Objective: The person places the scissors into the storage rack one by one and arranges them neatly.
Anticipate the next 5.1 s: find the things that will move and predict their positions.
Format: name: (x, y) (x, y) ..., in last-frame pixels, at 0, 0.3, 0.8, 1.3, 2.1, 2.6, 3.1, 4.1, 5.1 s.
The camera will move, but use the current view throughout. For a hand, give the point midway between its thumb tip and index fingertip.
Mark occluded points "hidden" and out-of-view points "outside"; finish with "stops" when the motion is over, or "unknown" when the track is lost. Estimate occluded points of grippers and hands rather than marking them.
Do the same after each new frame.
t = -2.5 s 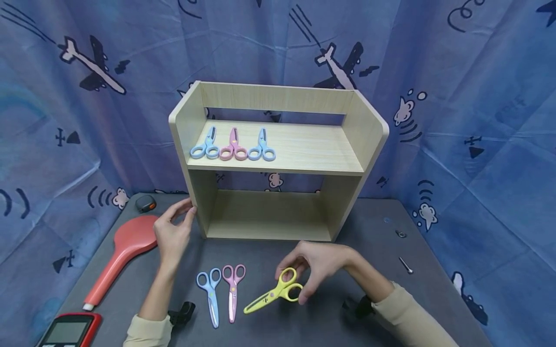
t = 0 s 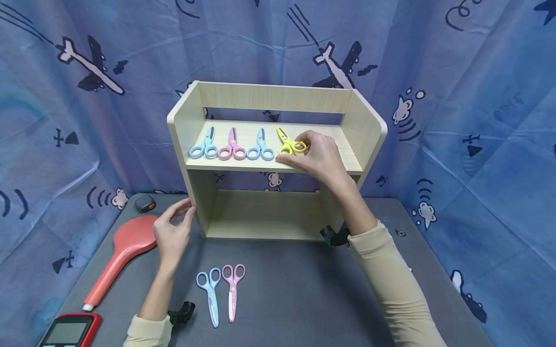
pink scissors: (233, 288) (233, 288) (233, 288) (233, 288) (233, 288) (233, 288) (233, 288) (237, 294) (256, 300)
right hand: (297, 151) (299, 153) (299, 157) (297, 155) (301, 173) (271, 234) (248, 269) (246, 280) (269, 295)

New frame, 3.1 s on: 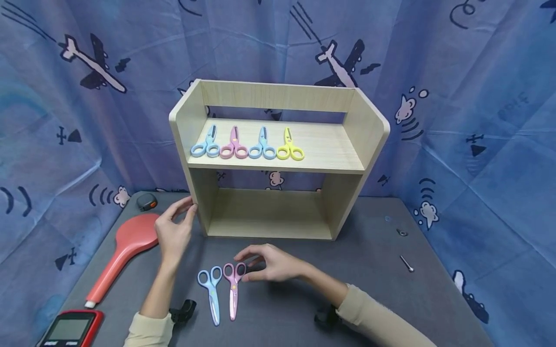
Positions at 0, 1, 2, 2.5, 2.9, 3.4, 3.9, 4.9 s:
pink scissors: (234, 285) (238, 292) (257, 298) (264, 298) (268, 274) (281, 219) (307, 157) (317, 142)
right hand: (249, 268) (247, 278) (270, 294) (281, 296) (288, 276) (302, 229) (322, 173) (323, 150)

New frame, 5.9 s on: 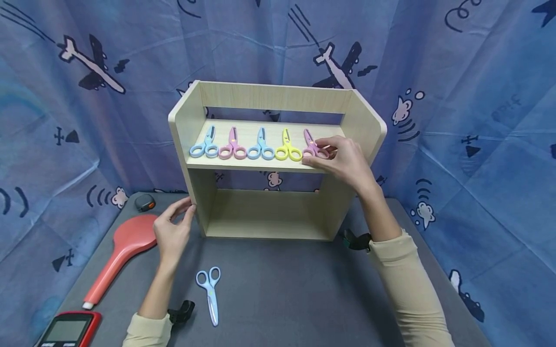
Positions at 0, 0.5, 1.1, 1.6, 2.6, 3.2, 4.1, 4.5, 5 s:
light blue scissors: (210, 290) (210, 290) (210, 290) (210, 290) (211, 290) (211, 302) (229, 301) (250, 303) (261, 308)
right hand: (319, 152) (324, 147) (301, 184) (250, 238) (219, 278) (222, 287) (243, 291) (263, 301) (277, 305)

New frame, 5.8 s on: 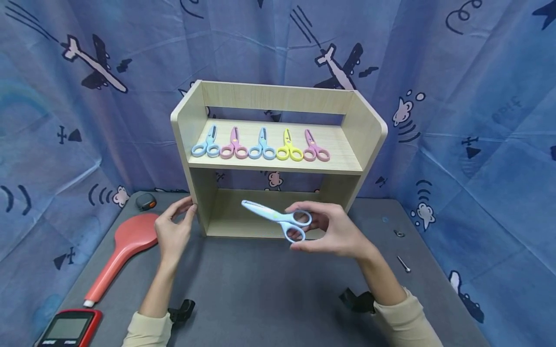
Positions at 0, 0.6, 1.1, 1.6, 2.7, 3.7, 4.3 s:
light blue scissors: (282, 219) (333, 159) (346, 155) (343, 158) (340, 156) (339, 153) (335, 148)
right hand: (299, 229) (342, 171) (351, 161) (349, 162) (348, 160) (344, 161) (337, 153)

